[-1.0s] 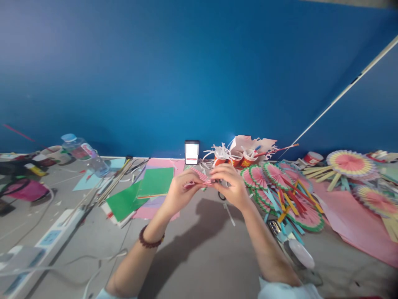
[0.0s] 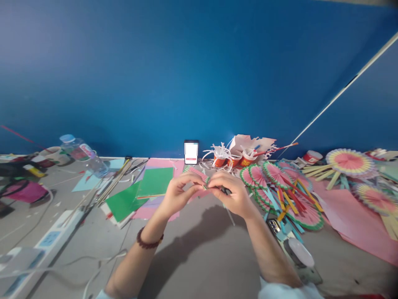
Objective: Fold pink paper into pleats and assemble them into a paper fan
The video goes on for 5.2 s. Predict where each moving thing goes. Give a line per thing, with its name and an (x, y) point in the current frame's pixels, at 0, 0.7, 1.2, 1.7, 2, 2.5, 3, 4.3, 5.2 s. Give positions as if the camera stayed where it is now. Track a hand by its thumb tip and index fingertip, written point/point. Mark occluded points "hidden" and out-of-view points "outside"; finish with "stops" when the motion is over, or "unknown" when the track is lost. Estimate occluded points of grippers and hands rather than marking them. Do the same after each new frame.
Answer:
pink pleated paper with green edges: (203, 189) (204, 196) (204, 200) (202, 200) (200, 205) (204, 200) (201, 200) (203, 196) (205, 194)
left hand: (204, 187)/(203, 187) (209, 187)/(209, 185) (209, 186)/(208, 185) (208, 184)/(208, 185) (207, 185)/(207, 186) (208, 187)/(209, 188) (205, 184)/(207, 190) (203, 184)/(202, 196) (203, 184)/(200, 196)
right hand: (211, 188)/(208, 191) (211, 183)/(212, 183) (211, 182)/(210, 179) (211, 180)/(211, 179) (209, 180)/(209, 178) (214, 176)/(215, 176) (210, 178)/(209, 174) (208, 181)/(209, 180) (214, 175)/(212, 175)

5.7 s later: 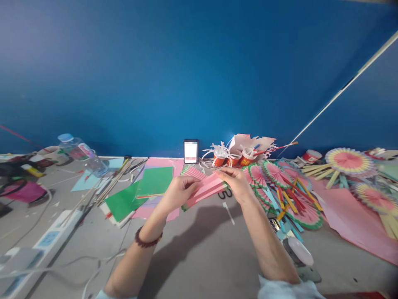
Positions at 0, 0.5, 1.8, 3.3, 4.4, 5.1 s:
pink pleated paper with green edges: (205, 189) (201, 192) (200, 187) (197, 189) (195, 188) (199, 196)
left hand: (202, 183)/(197, 195) (199, 185)/(203, 186) (193, 181)/(194, 177) (199, 182)/(200, 181) (201, 184)/(200, 180) (203, 188)/(204, 190)
right hand: (215, 172)/(214, 172) (205, 183)/(205, 183) (205, 184)/(201, 183) (203, 183)/(200, 178) (205, 184)/(199, 181) (209, 191)/(209, 187)

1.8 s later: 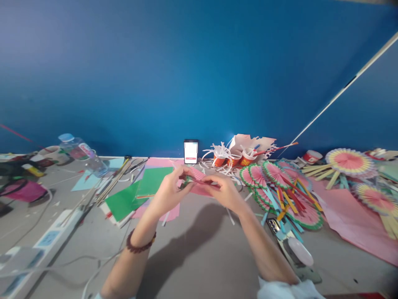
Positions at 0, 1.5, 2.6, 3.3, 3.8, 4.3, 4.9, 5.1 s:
pink pleated paper with green edges: (199, 188) (196, 189) (194, 189) (198, 196) (201, 199) (202, 204) (205, 200) (206, 199)
left hand: (192, 182)/(193, 177) (198, 182)/(200, 181) (200, 185)/(199, 181) (202, 189)/(203, 190) (204, 189)/(204, 191) (200, 189)/(206, 189) (199, 188)/(203, 186) (198, 185)/(201, 184)
right hand: (204, 185)/(200, 183) (202, 183)/(199, 178) (205, 185)/(199, 182) (208, 192)/(208, 188) (208, 189)/(210, 188) (208, 187)/(210, 188) (205, 186)/(205, 188) (203, 188)/(203, 184)

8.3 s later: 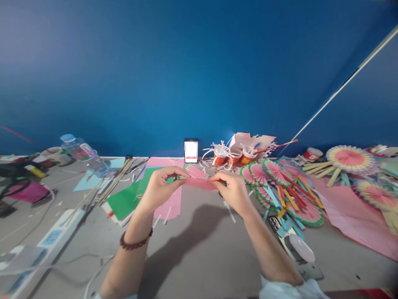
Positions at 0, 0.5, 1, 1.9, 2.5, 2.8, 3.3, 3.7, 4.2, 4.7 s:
pink pleated paper with green edges: (199, 183) (201, 181) (202, 184) (204, 191) (200, 183) (200, 186) (198, 189) (199, 191) (201, 190) (202, 186)
left hand: (188, 178)/(188, 179) (193, 180)/(196, 182) (197, 184)/(198, 180) (201, 185)/(202, 185) (185, 178)/(185, 177) (188, 182)/(191, 182) (187, 179)/(191, 184) (192, 185)/(196, 187) (196, 183)/(199, 186) (199, 181)/(201, 181)
right hand: (214, 181)/(209, 184) (210, 180)/(206, 177) (215, 180)/(209, 186) (207, 183)/(205, 188) (215, 179)/(210, 182) (211, 181)/(207, 185) (209, 183)/(206, 180) (212, 182)/(206, 186) (211, 179)/(209, 180) (211, 176)/(206, 172)

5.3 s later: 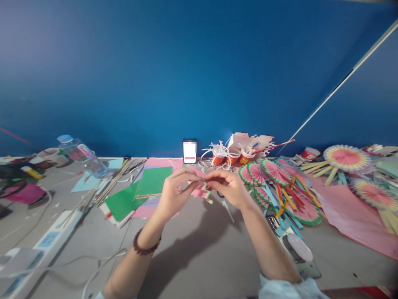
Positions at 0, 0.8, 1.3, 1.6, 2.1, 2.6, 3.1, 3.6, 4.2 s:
pink pleated paper with green edges: (201, 189) (204, 198) (205, 198) (207, 198) (209, 198) (208, 193) (204, 195) (206, 196) (204, 192)
left hand: (200, 181)/(202, 183) (204, 189)/(204, 191) (203, 188)/(205, 189) (202, 187)/(205, 188) (200, 187)/(208, 187) (204, 190)/(206, 187) (197, 182)/(201, 184) (197, 181)/(201, 183) (196, 182)/(201, 180)

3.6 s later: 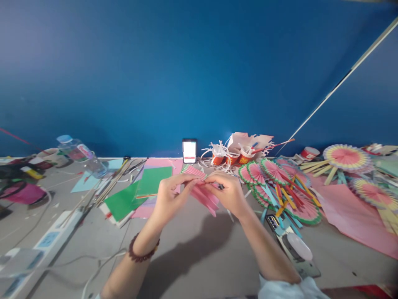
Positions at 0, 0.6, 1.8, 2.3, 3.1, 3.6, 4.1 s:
left hand: (196, 181)/(200, 182) (195, 181)/(200, 180) (199, 184)/(200, 183) (195, 180)/(195, 182) (193, 179)/(190, 181) (193, 180)/(191, 181) (189, 180)/(194, 184)

